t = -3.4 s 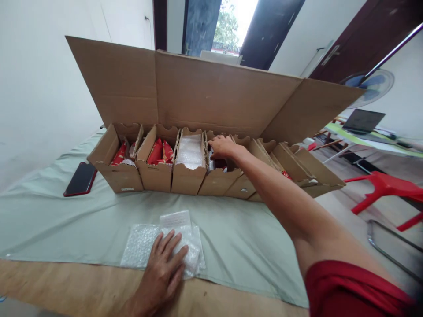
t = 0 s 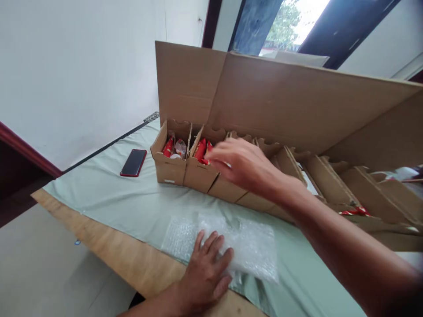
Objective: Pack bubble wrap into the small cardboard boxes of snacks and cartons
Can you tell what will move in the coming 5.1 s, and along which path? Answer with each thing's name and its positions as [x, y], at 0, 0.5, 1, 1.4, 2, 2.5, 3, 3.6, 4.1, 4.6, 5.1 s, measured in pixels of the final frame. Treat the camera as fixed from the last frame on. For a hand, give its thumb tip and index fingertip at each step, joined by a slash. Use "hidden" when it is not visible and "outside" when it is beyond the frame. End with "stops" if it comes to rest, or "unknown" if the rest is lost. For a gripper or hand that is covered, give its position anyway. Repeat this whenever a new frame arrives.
pile of bubble wrap sheets: [198, 240] [198, 240] [198, 240] [221, 262] [216, 248] [208, 240] [120, 187] [121, 183] [115, 172] [121, 171] [121, 171]
creased bubble wrap piece: [176, 156] [173, 155] [249, 216] [268, 249] [243, 249] hidden hidden hidden hidden hidden hidden
left hand: [228, 277]/[232, 253] [231, 276]/[232, 250] [223, 275]/[231, 249] [236, 301]/[227, 251] [203, 248]/[187, 215] [211, 239]/[202, 211] [107, 190]/[95, 177] [125, 194]/[111, 175] [116, 188]/[103, 170] [106, 209]/[90, 194] [208, 255]/[209, 235]
right hand: [212, 161]/[207, 165] [175, 153]/[171, 155] [272, 226]/[267, 231] [279, 283]/[279, 287] [294, 290]/[286, 283] [222, 249]/[228, 228] [120, 191]/[131, 164] [188, 242]/[185, 228] [189, 243]/[186, 233] [187, 247]/[182, 237] outside/[223, 299]

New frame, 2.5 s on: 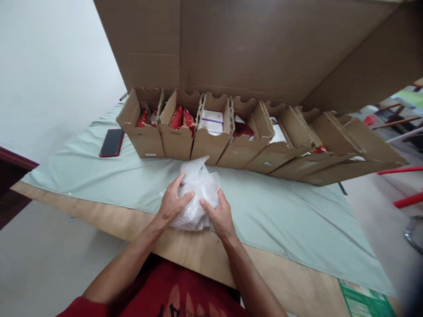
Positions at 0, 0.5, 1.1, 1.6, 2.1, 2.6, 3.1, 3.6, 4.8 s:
small cardboard box with Super Meal carton: [370, 151] [370, 151] [370, 151] [370, 151] [370, 151] [370, 151] [361, 161] [376, 201] [264, 184]
pile of bubble wrap sheets: [194, 197] [85, 164] [88, 159] [83, 151] [91, 158] stops
left hand: [192, 193]/[184, 174] [82, 165]/[67, 155] [107, 170]/[87, 154] [97, 166]/[77, 150] [93, 187]/[72, 175] [193, 207]/[194, 193] [198, 216]/[206, 202] [201, 217]/[205, 203] [229, 205]/[222, 178]
right hand: [200, 199]/[208, 183] [95, 163]/[101, 138] [175, 201]/[171, 191] [176, 202]/[173, 194] [175, 205]/[170, 198] [208, 245]/[202, 233] [378, 175]/[376, 162] [397, 216]/[388, 219] [300, 198]/[283, 192]

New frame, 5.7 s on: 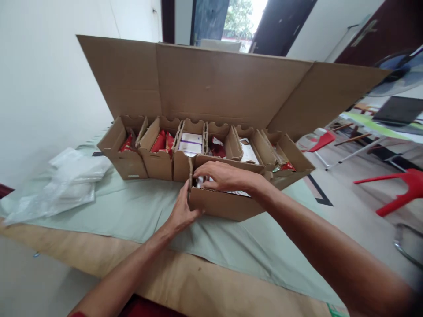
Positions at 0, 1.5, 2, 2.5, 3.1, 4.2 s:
small cardboard box with Super Meal carton: [228, 194] [234, 196] [238, 190] [238, 190] [238, 190] [239, 196]
large bubble wrap sheet: hidden hidden hidden [27, 140] [171, 241] [155, 242]
right hand: [203, 183]/[193, 181] [211, 189]/[206, 191] unknown

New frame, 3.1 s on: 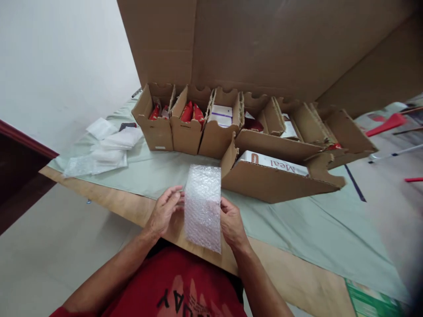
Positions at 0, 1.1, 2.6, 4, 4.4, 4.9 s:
large bubble wrap sheet: [203, 207] [187, 206] [188, 200] [186, 206] [176, 201] [173, 202]
left hand: [180, 193]/[181, 191] [239, 194]/[235, 163] [157, 233]/[169, 213] [165, 180]/[167, 170] [163, 244]/[171, 217] [164, 220]/[166, 220]
right hand: [207, 202]/[205, 206] [297, 196]/[298, 191] [219, 220]/[211, 218] [203, 223]/[193, 224] [180, 231]/[171, 224] [187, 213]/[186, 204]

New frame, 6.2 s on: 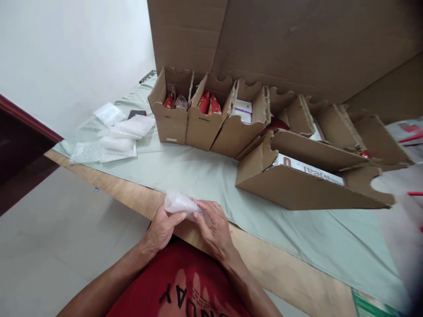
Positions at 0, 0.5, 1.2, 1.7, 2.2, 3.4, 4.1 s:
small cardboard box with Super Meal carton: [307, 175] [307, 175] [307, 175] [307, 175] [307, 175] [310, 182] [299, 200]
large bubble wrap sheet: [182, 205] [224, 210] [288, 152] [274, 156] [276, 161] [268, 162] [238, 180]
left hand: [187, 211]/[188, 199] [212, 213]/[216, 194] [222, 218]/[229, 208] [223, 223]/[231, 213] [225, 224]/[233, 216] unknown
right hand: [195, 214]/[192, 202] [244, 224]/[244, 210] [292, 149]/[298, 158] [276, 151]/[280, 157] [275, 162]/[267, 155] [345, 208]/[336, 197] [310, 228]/[326, 209]

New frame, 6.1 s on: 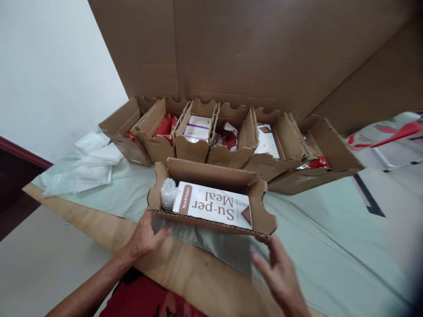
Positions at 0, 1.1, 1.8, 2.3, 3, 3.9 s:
small cardboard box with Super Meal carton: [211, 203] hidden [389, 200] [379, 182] [366, 177] [399, 161]
left hand: [170, 224]/[165, 208] [266, 266]/[288, 246] [249, 245]/[261, 240] stops

